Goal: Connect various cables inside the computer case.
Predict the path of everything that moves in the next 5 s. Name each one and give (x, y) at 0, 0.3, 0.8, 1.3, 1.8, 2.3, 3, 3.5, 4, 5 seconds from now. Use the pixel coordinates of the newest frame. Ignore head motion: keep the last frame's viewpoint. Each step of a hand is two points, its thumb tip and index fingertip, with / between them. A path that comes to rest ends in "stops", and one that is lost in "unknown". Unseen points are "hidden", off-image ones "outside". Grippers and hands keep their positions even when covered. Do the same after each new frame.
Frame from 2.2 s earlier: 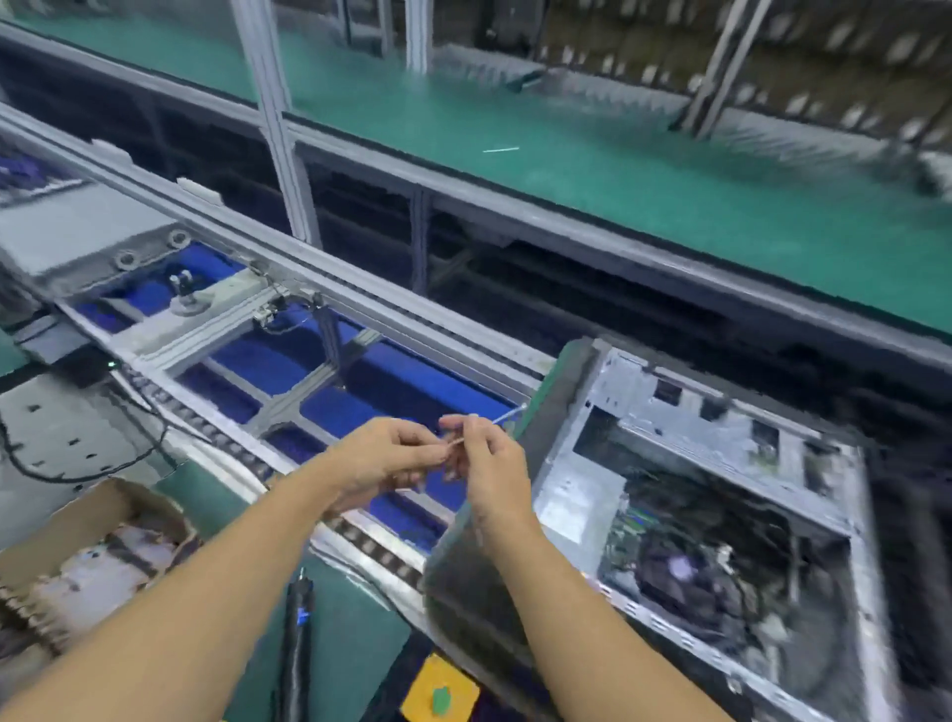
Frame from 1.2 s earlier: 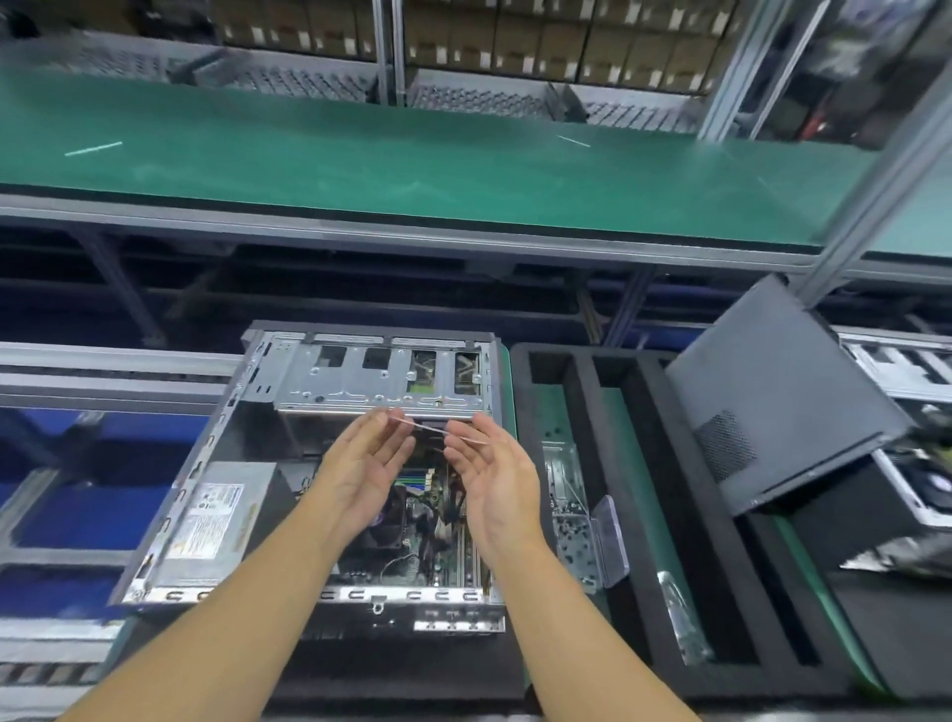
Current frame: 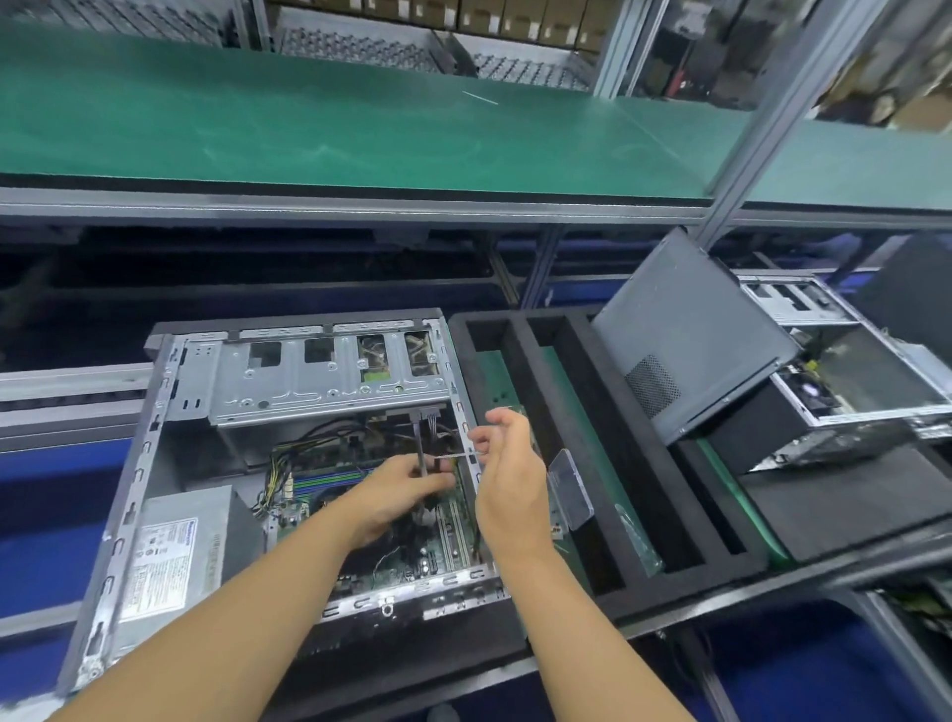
white cable tie: (457, 454) (466, 438) (403, 453) (418, 436) (424, 426) (420, 426) (414, 429) (423, 431) (435, 437) hidden
left hand: (455, 478)/(455, 473) (428, 468)/(443, 468) (424, 455)/(435, 462) (419, 446)/(416, 440) (424, 440)/(428, 438) (420, 435)/(425, 435) (419, 439)/(419, 433) (424, 441)/(426, 432) (420, 457)/(421, 453) (433, 462)/(423, 443)
right hand: (497, 436)/(481, 417) (505, 425)/(490, 415) (466, 427)/(445, 429) (431, 427)/(439, 428) (430, 428)/(442, 420) (429, 431)/(424, 426) (431, 436)/(422, 431) (434, 433)/(422, 435) (464, 423)/(457, 433) (428, 461)/(444, 457)

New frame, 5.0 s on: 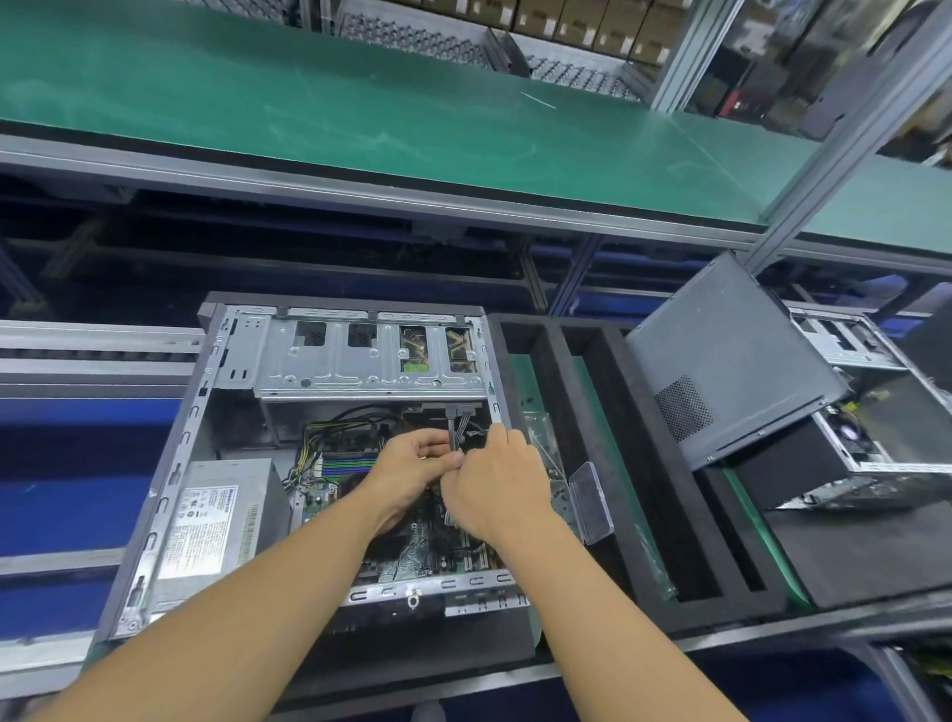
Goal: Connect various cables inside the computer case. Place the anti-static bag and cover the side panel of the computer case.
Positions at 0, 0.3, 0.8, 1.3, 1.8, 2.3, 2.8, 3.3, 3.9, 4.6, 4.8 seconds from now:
left hand: (464, 460)/(454, 439) (464, 456)/(469, 444) (458, 465)/(459, 450) (447, 470)/(445, 438) (387, 465)/(405, 461) (337, 445)/(355, 458) outside unknown
right hand: (462, 458)/(477, 456) (472, 469)/(474, 460) (470, 480)/(478, 448) (432, 508)/(437, 493) (425, 449)/(420, 462) (362, 472)/(352, 466) outside unknown

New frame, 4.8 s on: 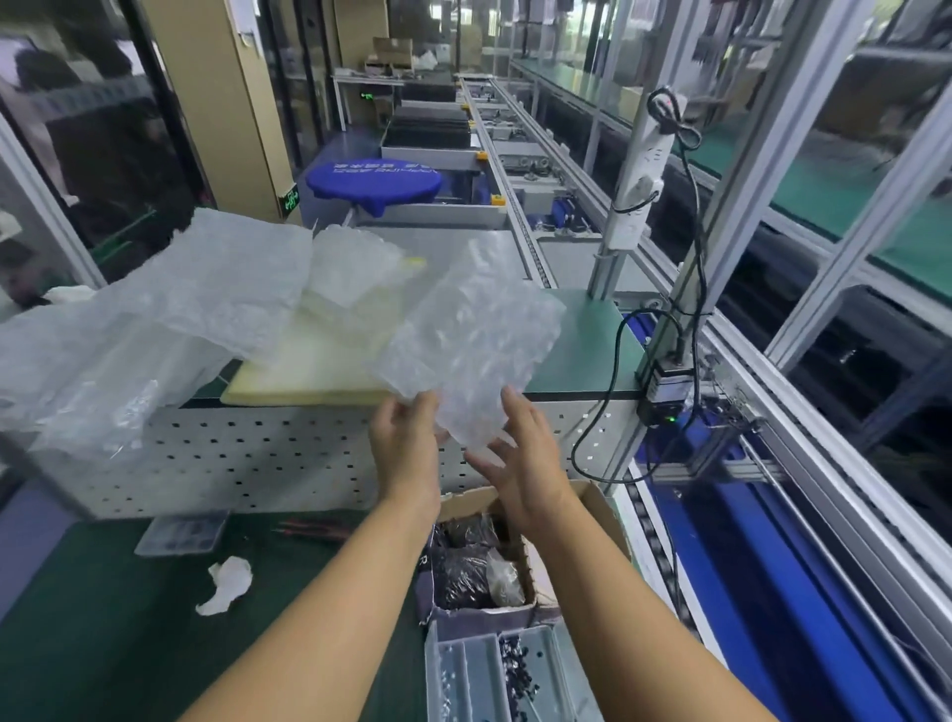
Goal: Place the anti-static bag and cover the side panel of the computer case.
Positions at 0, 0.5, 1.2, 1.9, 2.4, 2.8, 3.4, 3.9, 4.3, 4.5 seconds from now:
translucent anti-static bag: (470, 339) (654, 470) outside outside outside outside outside outside stops
left hand: (438, 394)/(433, 407) (581, 470)/(534, 414) outside outside outside outside outside unknown
right hand: (499, 388)/(493, 392) (674, 497)/(678, 466) outside outside outside outside outside unknown

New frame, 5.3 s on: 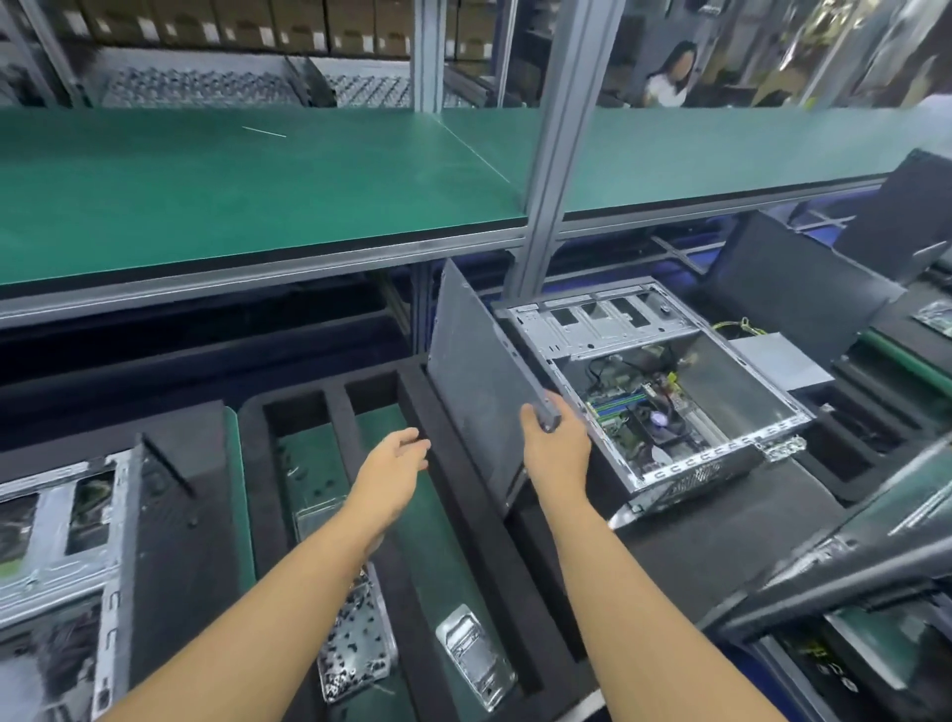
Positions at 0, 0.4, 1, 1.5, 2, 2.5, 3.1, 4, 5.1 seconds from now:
gray vented side panel: (483, 380) (390, 337) outside outside outside outside outside outside outside
left hand: (423, 442)/(420, 430) (251, 349)/(295, 366) outside outside outside outside outside outside outside
right hand: (528, 407)/(534, 398) (432, 382)/(423, 345) outside outside outside outside outside outside outside

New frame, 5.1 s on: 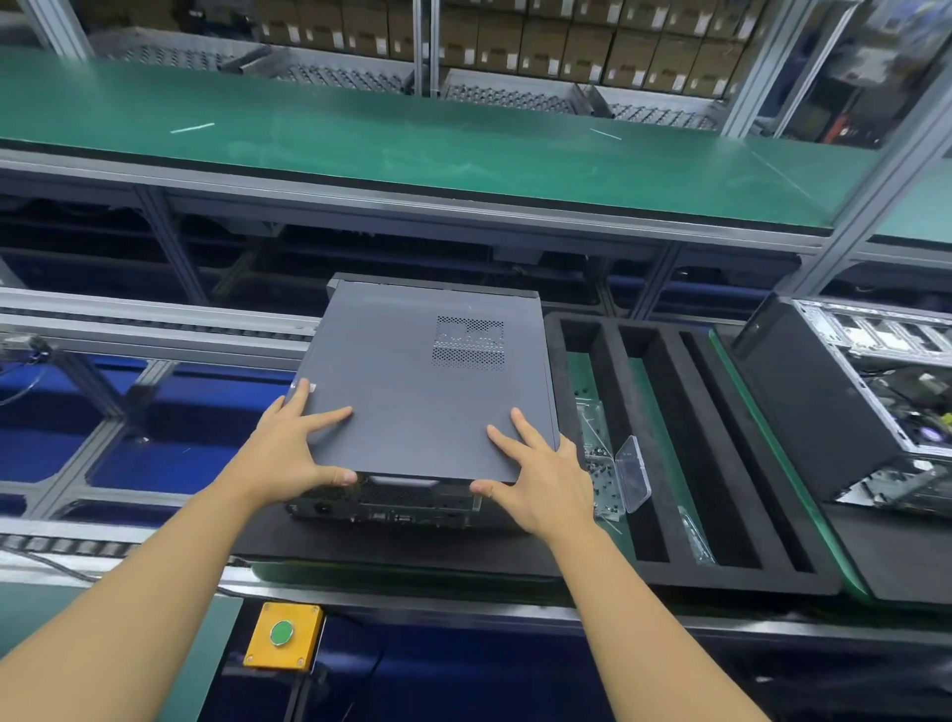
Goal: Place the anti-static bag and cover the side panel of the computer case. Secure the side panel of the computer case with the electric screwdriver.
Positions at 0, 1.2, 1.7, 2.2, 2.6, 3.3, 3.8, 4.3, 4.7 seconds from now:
black electric screwdriver: hidden hidden hidden hidden outside (92, 688) (83, 601) (494, 415) (711, 464)
left hand: (357, 477)/(348, 403) (366, 469)/(334, 395) (357, 464)/(316, 383) (354, 458)/(308, 407) (107, 526)/(132, 546) outside/(11, 691) (35, 589)/(69, 575) (409, 372)/(426, 394) (634, 411)/(652, 406)
right hand: (468, 478)/(489, 420) (469, 472)/(504, 412) (472, 468)/(508, 411) (468, 471)/(507, 417) (272, 527)/(256, 511) outside/(138, 677) (83, 651)/(105, 612) (473, 435)/(474, 425) (684, 475)/(671, 470)

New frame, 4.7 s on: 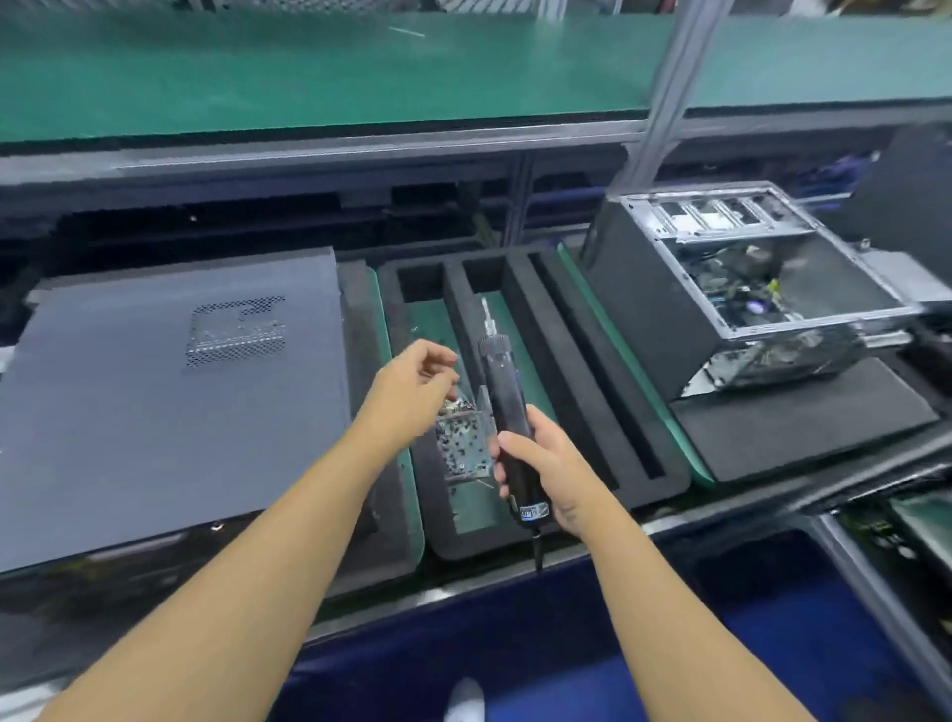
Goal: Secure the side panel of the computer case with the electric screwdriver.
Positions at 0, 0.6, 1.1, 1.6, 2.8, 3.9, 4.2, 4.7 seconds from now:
black electric screwdriver: (512, 424) (543, 426) (553, 438) (516, 433) (214, 701) outside outside outside
small screw: hidden hidden hidden (469, 350) (193, 476) (290, 545) (301, 527) (296, 530)
left hand: (440, 374)/(455, 365) (450, 438)/(458, 438) (450, 446)/(459, 443) (467, 350)/(476, 351) (206, 456)/(223, 474) (309, 493)/(331, 444) stops
right hand: (492, 441)/(492, 430) (530, 441)/(521, 437) (539, 451)/(530, 446) (497, 460)/(496, 434) (229, 700)/(248, 652) outside/(353, 622) outside/(358, 607) outside/(356, 609)

